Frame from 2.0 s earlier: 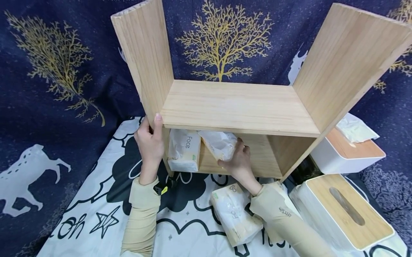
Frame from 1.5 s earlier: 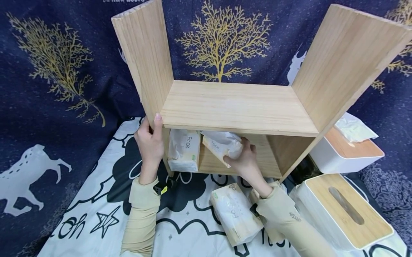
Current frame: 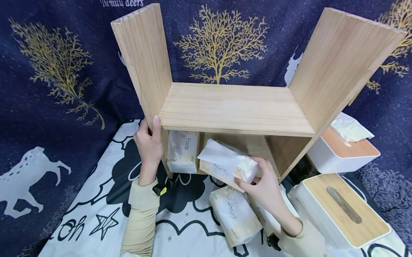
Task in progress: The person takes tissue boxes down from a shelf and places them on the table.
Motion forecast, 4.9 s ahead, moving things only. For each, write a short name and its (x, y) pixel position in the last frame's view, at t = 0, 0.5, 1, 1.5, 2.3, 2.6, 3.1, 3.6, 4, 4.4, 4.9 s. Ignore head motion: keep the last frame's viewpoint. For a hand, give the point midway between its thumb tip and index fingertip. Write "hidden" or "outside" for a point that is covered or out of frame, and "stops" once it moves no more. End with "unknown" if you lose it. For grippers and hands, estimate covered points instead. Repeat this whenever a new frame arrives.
opened white and beige Face tissue pack: (228, 166) (220, 178) (206, 197) (195, 206) (184, 205) (184, 207) stops
right hand: (242, 169) (234, 184) (219, 202) (205, 214) (191, 218) (192, 222) (194, 224) (202, 196) (197, 162) (187, 149) (188, 153)

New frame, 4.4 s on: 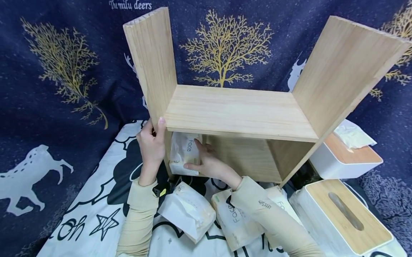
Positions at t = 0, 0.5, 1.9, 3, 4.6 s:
opened white and beige Face tissue pack: (185, 153) (186, 153) (199, 149) (197, 148) (214, 151)
right hand: (190, 151) (191, 155) (213, 148) (207, 149) (224, 149)

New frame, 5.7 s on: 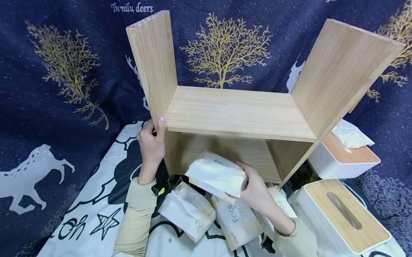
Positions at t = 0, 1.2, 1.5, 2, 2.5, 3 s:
opened white and beige Face tissue pack: (216, 176) (211, 229) (211, 239) (193, 243) (181, 241) hidden
right hand: (231, 176) (225, 225) (223, 234) (207, 237) (195, 234) unknown

